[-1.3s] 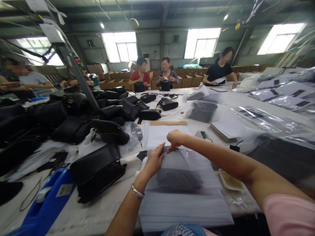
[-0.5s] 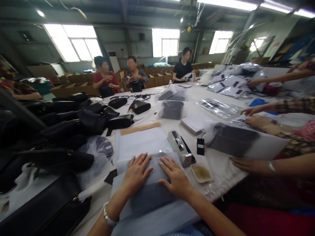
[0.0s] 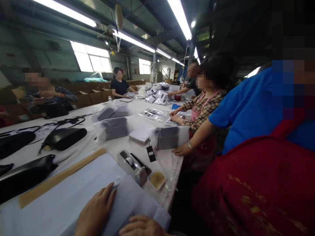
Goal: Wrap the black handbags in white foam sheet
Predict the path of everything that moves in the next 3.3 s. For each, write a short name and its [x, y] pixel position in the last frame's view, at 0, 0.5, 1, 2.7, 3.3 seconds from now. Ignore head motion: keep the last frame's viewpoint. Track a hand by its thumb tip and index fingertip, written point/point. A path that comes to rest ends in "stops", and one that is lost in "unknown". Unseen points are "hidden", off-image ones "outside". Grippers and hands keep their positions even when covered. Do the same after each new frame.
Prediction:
foam-wrapped handbag: [123, 218] outside [121, 235] [78, 202] [106, 131]
left hand: [113, 194]/[115, 186] [112, 192]/[111, 187] [112, 192]/[116, 180] [37, 217]/[37, 210] [84, 130]/[79, 126]
right hand: outside outside outside [97, 184]/[87, 175] [111, 127]/[109, 124]

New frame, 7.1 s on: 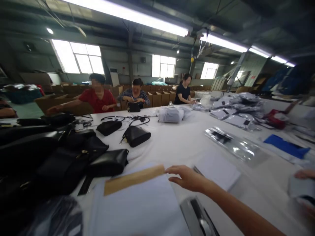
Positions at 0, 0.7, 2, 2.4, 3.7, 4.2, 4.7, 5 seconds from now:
right hand: [171, 177]/[165, 171] outside unknown

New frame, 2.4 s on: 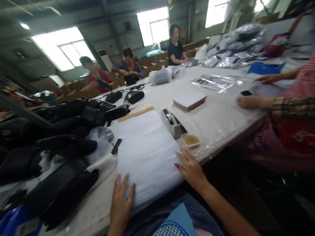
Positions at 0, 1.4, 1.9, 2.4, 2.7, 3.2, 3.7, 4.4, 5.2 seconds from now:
black handbag: [62, 190] [64, 186] [58, 183] [52, 186] [113, 175] [135, 154] [138, 136] [136, 132] [136, 137]
left hand: [133, 185]/[128, 174] [65, 208]/[77, 180] [66, 195]/[65, 175] [9, 211]/[27, 196] [95, 193]/[106, 183] [88, 180]/[105, 165] [114, 150]/[114, 150] [131, 150]/[130, 140] [141, 147]/[139, 136]

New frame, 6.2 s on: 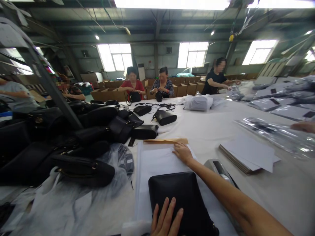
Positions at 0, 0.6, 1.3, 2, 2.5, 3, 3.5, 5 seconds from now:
black handbag: [180, 205] [185, 220] [189, 228] outside [188, 220] [190, 225] outside [188, 220]
white foam sheet: [165, 164] [179, 174] [180, 193] [181, 194] outside outside outside [181, 206]
left hand: [184, 234]/[181, 210] [160, 172]/[167, 155] [153, 203]/[165, 189] outside/[178, 207] outside/[187, 219] outside/[186, 219] outside/[184, 208] [170, 193]/[175, 180]
right hand: [174, 151]/[174, 150] [195, 181]/[190, 180] [202, 205]/[185, 200] [206, 212]/[189, 209] outside outside outside [193, 195]/[192, 193]

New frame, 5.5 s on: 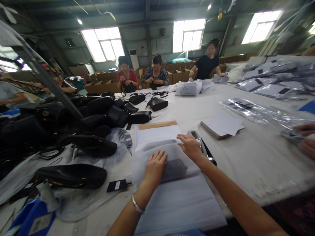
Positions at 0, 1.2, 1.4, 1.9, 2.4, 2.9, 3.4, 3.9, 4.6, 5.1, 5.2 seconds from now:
left hand: [165, 162]/[168, 156] [163, 161]/[167, 154] [164, 162]/[167, 154] [164, 162]/[167, 154] [164, 162]/[167, 154] [163, 161]/[167, 153] [163, 162]/[167, 154] [164, 162]/[167, 154] [164, 162]/[167, 154] [164, 162]/[166, 152] [163, 161]/[165, 150]
right hand: [179, 143]/[177, 139] [213, 166]/[211, 168] [214, 164]/[214, 170] [221, 167]/[219, 169] [193, 153]/[191, 153] [171, 146]/[172, 145] [183, 132]/[184, 131] [205, 152]/[205, 155] [211, 167]/[211, 171] [227, 161]/[219, 158] [224, 158]/[217, 155]

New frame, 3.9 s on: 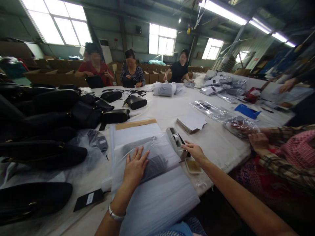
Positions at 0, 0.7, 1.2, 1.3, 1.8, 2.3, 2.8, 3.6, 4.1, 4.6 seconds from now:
black handbag: [145, 158] [145, 159] [144, 158] [144, 159] [144, 162] [143, 161] [145, 161] [148, 154] [141, 140] [136, 131]
white foam sheet: [146, 158] [146, 159] [145, 158] [145, 159] [143, 161] [143, 159] [145, 160] [149, 152] [141, 139] [136, 130]
left hand: [146, 160]/[149, 152] [146, 160]/[149, 152] [146, 160]/[148, 150] [145, 159]/[147, 148] [128, 152]/[129, 142] [128, 153]/[124, 142] [124, 151]/[123, 142] [127, 143]/[125, 136] [120, 125]/[124, 124] [127, 131]/[120, 129]
right hand: [182, 145]/[181, 148] [187, 157]/[187, 160] [198, 150]/[192, 149] [196, 148]/[191, 147] [146, 150]/[151, 150] [132, 153]/[136, 147] [136, 141]/[139, 137] [162, 161]/[147, 152] [153, 144]/[145, 134] [149, 127]/[149, 120]

